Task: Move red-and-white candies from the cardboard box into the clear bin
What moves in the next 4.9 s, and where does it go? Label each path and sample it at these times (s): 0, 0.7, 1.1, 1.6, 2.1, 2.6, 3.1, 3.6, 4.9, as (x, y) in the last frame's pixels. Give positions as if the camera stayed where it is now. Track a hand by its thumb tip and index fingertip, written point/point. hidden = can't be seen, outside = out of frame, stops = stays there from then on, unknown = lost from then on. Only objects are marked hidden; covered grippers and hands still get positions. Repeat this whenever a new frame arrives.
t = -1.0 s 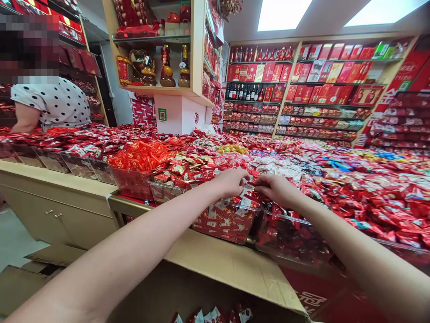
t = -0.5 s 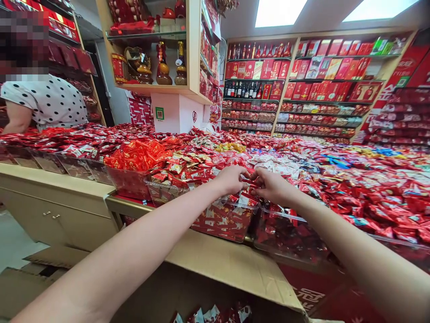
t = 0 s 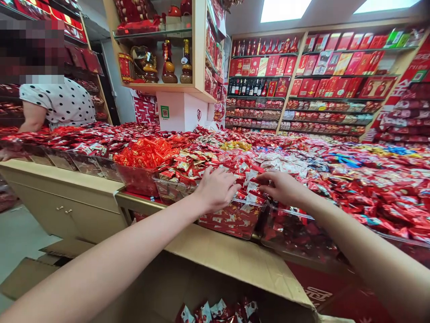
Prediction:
handful of red-and-white candy packets: (216, 312) (216, 312) (216, 312) (216, 312) (216, 312) (216, 312) (216, 312) (216, 312) (206, 305)
left hand: (239, 183)/(239, 182) (231, 187)/(235, 183) (204, 167)/(199, 161) (197, 165)/(199, 158) (195, 167)/(202, 160) (196, 171)/(198, 170) (202, 174)/(203, 161) (220, 186)/(225, 181) (202, 293)/(202, 283)
right hand: (262, 185)/(256, 181) (244, 180)/(244, 183) (234, 171)/(231, 170) (231, 171)/(226, 170) (216, 169)/(213, 171) (217, 173)/(216, 175) (225, 183)/(222, 186) (238, 193)/(238, 193) (215, 301)/(210, 292)

